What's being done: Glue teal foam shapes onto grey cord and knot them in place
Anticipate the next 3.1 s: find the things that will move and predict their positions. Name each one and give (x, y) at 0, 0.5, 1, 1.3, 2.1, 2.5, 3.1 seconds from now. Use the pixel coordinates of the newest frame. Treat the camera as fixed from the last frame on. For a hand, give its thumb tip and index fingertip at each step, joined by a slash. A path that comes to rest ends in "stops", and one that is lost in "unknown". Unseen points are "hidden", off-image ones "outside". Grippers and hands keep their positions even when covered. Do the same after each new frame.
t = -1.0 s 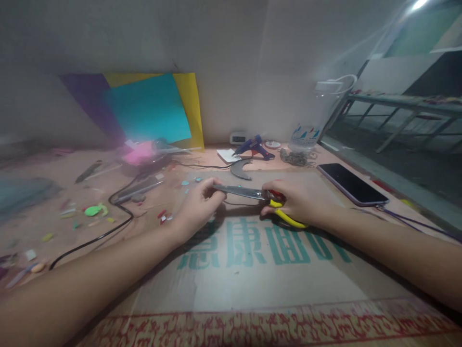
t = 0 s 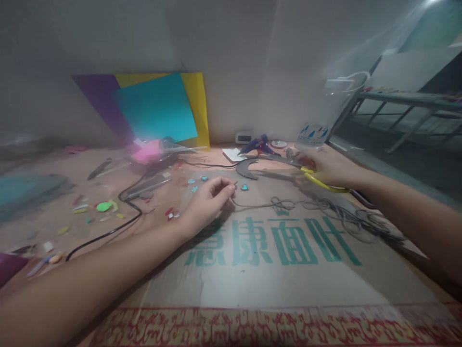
scissors with red and yellow handles: (303, 167) (300, 170) (294, 175) stops
grey cord: (283, 205) (280, 205) (251, 204) stops
left hand: (236, 187)/(232, 192) (242, 194)/(238, 202) (242, 202)/(239, 209) (243, 203)/(241, 212) (244, 206)/(243, 213) (244, 206)/(242, 214) (249, 204)/(247, 209)
right hand: (295, 177)/(296, 165) (274, 181)/(269, 174) (251, 203)/(245, 197) (250, 203)/(245, 199) (249, 206)/(245, 204) (250, 205)/(247, 204) (251, 202)/(251, 206)

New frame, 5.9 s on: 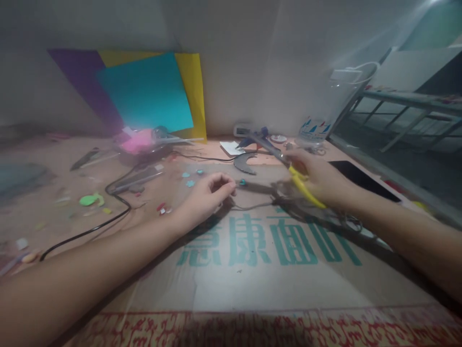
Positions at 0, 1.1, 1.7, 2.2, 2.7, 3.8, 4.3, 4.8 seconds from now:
scissors with red and yellow handles: (288, 165) (277, 196) (278, 196) (287, 180) (293, 168) stops
grey cord: (279, 201) (250, 206) (251, 206) (279, 204) (282, 204) (250, 195) (247, 197) (248, 200)
left hand: (237, 184)/(233, 191) (237, 195)/(238, 192) (237, 193)/(236, 193) (239, 185)/(236, 192) (243, 187)/(239, 189) (243, 185)/(243, 197) (245, 195)/(241, 207) (247, 203)/(240, 207)
right hand: (280, 178)/(282, 160) (266, 213)/(276, 195) (266, 214)/(279, 199) unknown

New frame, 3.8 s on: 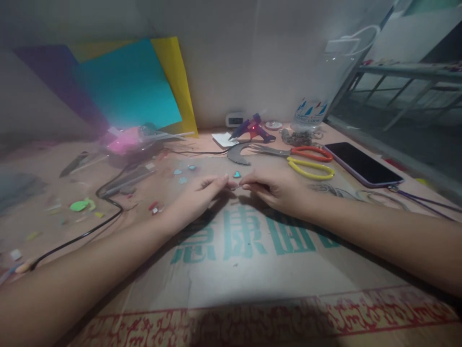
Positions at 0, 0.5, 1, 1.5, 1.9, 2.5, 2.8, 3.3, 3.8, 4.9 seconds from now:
grey cord: (243, 187) (240, 189) (241, 192) (240, 193) (240, 194) (239, 195) (240, 192) (241, 193) (240, 189) (245, 170)
left hand: (234, 176)/(236, 189) (237, 187)/(236, 199) (240, 195)/(234, 200) (237, 195)/(230, 197) (236, 196)/(227, 198) (226, 193)/(233, 190) (236, 188)/(239, 202) (240, 196)/(238, 202) (238, 197)/(231, 193) (235, 177)/(244, 173)
right hand: (246, 185)/(241, 188) (246, 184)/(241, 186) (244, 191)/(241, 193) (244, 193)/(243, 196) (243, 195)/(243, 197) (243, 194)/(239, 197) (244, 190)/(239, 191) (244, 191)/(240, 193) (244, 185)/(242, 188) (249, 171)/(249, 175)

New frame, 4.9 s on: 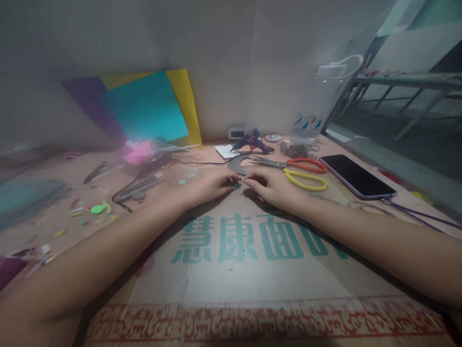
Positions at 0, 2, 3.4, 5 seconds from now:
grey cord: (243, 180) (242, 180) (243, 190) (264, 193)
right hand: (246, 181)/(246, 185) (245, 180)/(244, 184) (238, 188)/(243, 191) unknown

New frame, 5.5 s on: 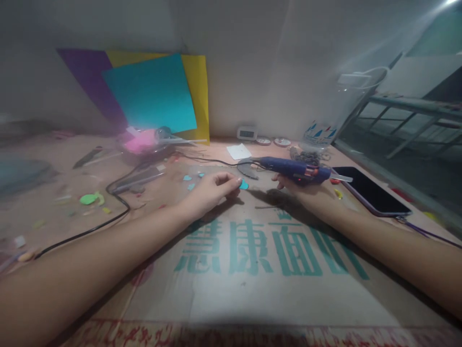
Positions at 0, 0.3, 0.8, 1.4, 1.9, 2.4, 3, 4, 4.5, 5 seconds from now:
blue hot glue gun: (295, 171) (291, 175) (290, 174) (290, 181) (301, 167) (290, 185) (284, 192) stops
left hand: (244, 181)/(237, 190) (243, 182)/(236, 190) (245, 180)/(236, 187) (242, 179)/(235, 187) (244, 188)/(244, 190) (239, 175)/(232, 181) (238, 178)/(231, 185) stops
right hand: (277, 176)/(277, 182) (275, 182)/(278, 186) (274, 182)/(278, 185) (271, 188)/(274, 186) (286, 172)/(280, 183) (275, 194)/(274, 189) (268, 200)/(279, 200) stops

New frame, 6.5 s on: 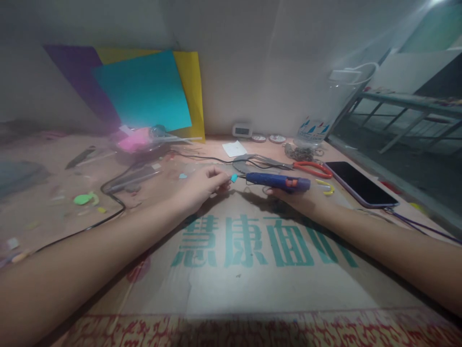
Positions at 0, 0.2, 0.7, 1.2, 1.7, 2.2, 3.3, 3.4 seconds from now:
blue hot glue gun: (279, 182) (279, 182) (279, 182) (279, 183) (279, 184) (280, 180) (262, 130) (261, 127)
grey cord: (267, 192) (267, 192) (267, 192) (266, 192) (266, 192) (269, 192) (276, 194) (276, 194)

